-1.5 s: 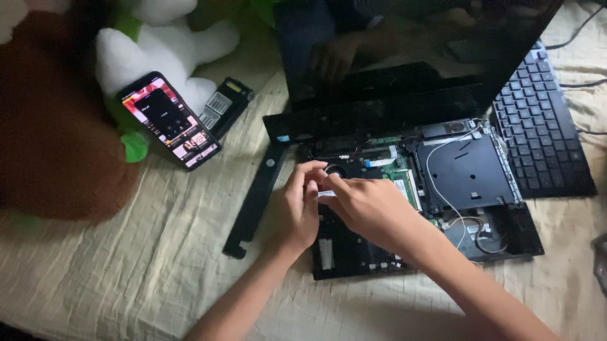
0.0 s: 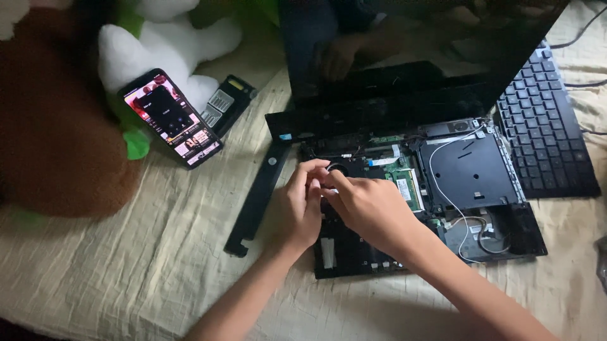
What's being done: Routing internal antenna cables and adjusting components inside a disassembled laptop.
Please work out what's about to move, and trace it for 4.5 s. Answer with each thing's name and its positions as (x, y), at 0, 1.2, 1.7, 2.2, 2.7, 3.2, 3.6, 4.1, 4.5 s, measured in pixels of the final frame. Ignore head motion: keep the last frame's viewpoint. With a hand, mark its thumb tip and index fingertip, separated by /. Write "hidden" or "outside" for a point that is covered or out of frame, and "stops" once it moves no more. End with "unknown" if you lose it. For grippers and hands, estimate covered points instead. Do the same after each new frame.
right hand: (333, 190)/(335, 189) (344, 202)/(329, 199) (329, 196)/(330, 191) (330, 196)/(323, 179) (331, 200)/(331, 197) (329, 199)/(333, 193) (330, 197)/(335, 197) (333, 196)/(329, 192) (335, 202)/(327, 193)

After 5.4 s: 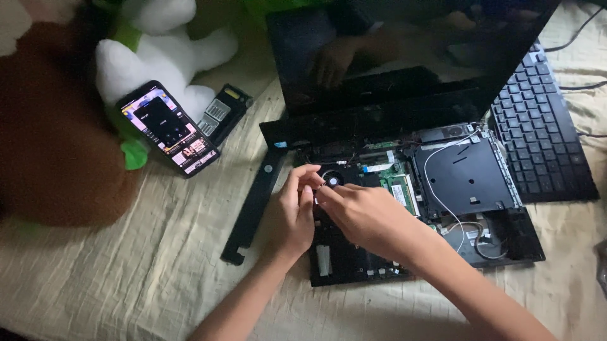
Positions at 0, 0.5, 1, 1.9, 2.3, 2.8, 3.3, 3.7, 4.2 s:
right hand: (328, 205)/(326, 204) (329, 207)/(327, 205) (329, 213)/(326, 212) (335, 218)/(317, 209) (325, 229)/(324, 223) (343, 228)/(330, 224) (325, 223)/(318, 216) stops

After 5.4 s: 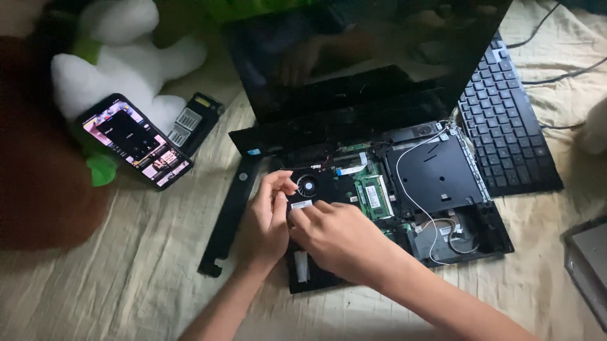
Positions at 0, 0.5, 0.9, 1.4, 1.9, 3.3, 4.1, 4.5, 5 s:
small silver-white screwdriver: hidden hidden hidden hidden hidden (572, 154) (442, 131) (437, 135) (390, 180)
left hand: (279, 196)/(290, 175) (279, 195)/(290, 175) (279, 195)/(290, 175) (276, 195)/(288, 175) (278, 194)/(290, 174) (261, 192)/(254, 171) (263, 189)/(261, 173) (263, 189)/(261, 173) (321, 218)/(317, 207)
right hand: (296, 233)/(306, 229) (314, 235)/(304, 232) (314, 235)/(302, 228) (305, 227)/(300, 224) (308, 227)/(305, 223) (559, 145)/(540, 120) (476, 139)/(450, 128) (455, 139)/(438, 135) (416, 189)/(395, 181)

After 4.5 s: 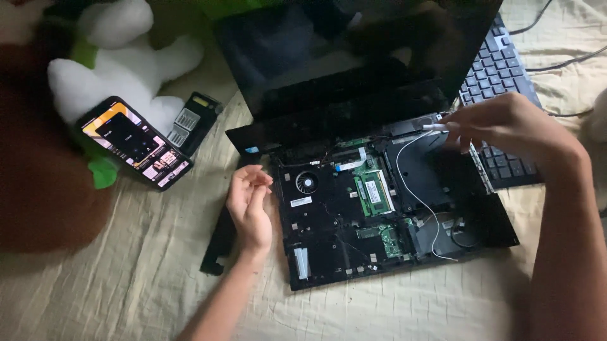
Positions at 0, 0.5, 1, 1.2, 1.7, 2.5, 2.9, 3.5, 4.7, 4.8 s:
small silver-white screwdriver: (437, 127) (389, 174) (352, 213) (348, 217) (347, 217) (303, 207) (304, 199) (299, 194) stops
left hand: (263, 187)/(261, 170) (320, 214)/(316, 203) (335, 231)/(327, 213) (333, 227)/(326, 216) (328, 222)/(325, 216) (284, 205)/(292, 206) (283, 193)/(289, 195) (280, 193)/(292, 193) stops
right hand: (456, 131)/(439, 127) (415, 182)/(393, 175) (369, 218)/(348, 209) (364, 222)/(345, 213) (365, 225)/(346, 214) (322, 218)/(309, 206) (321, 211)/(310, 197) (316, 205)/(308, 194) (314, 209)/(306, 198) (311, 211)/(306, 197)

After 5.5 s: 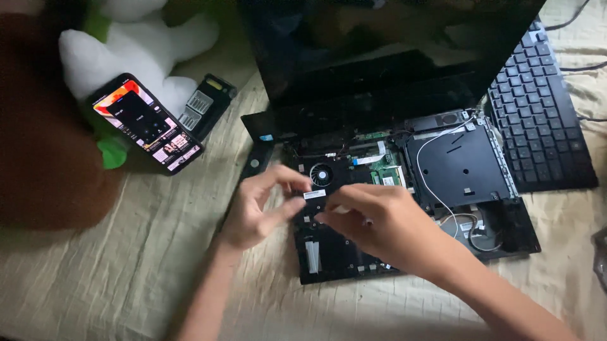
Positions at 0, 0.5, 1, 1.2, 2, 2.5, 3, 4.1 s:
small silver-white screwdriver: (331, 212) (323, 217) (319, 218) (320, 218) hidden hidden hidden hidden
left hand: (303, 204)/(309, 190) (312, 221)/(315, 218) (303, 215)/(314, 217) (305, 219)/(311, 220) (319, 227)/(319, 224) (318, 226)/(321, 217) (321, 233)/(314, 215) (324, 223)/(317, 229)
right hand: (323, 221)/(330, 217) (319, 220)/(318, 223) (313, 217)/(309, 219) (315, 217)/(313, 219) (313, 229)/(313, 221) (329, 226)/(316, 223) (316, 215)/(324, 218) (308, 211)/(319, 214)

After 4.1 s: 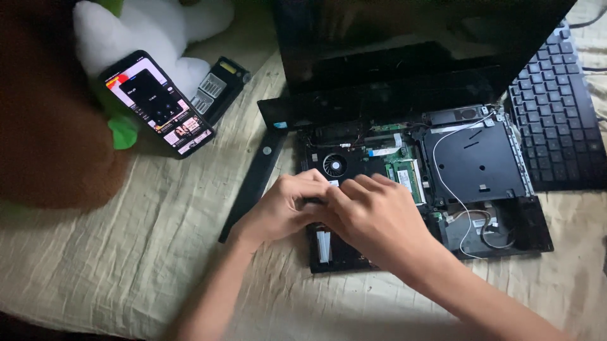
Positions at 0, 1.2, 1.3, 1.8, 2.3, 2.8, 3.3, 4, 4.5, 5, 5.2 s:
left hand: (339, 214)/(333, 220) (330, 215)/(338, 217) (335, 225)/(338, 213) (330, 213)/(321, 222) (335, 210)/(330, 211) (335, 227)/(339, 212) (333, 218)/(327, 217) (335, 221)/(336, 212) (313, 198)/(340, 196) (331, 207)/(341, 177) (330, 210)/(344, 182)
right hand: (325, 201)/(336, 205) (339, 206)/(331, 206) (316, 211)/(329, 203) (335, 220)/(325, 216) (310, 212)/(340, 208) (334, 207)/(337, 208) (326, 221)/(331, 214) (315, 212)/(334, 197) (314, 209)/(342, 198) (380, 173)/(435, 204) (388, 167)/(452, 199)

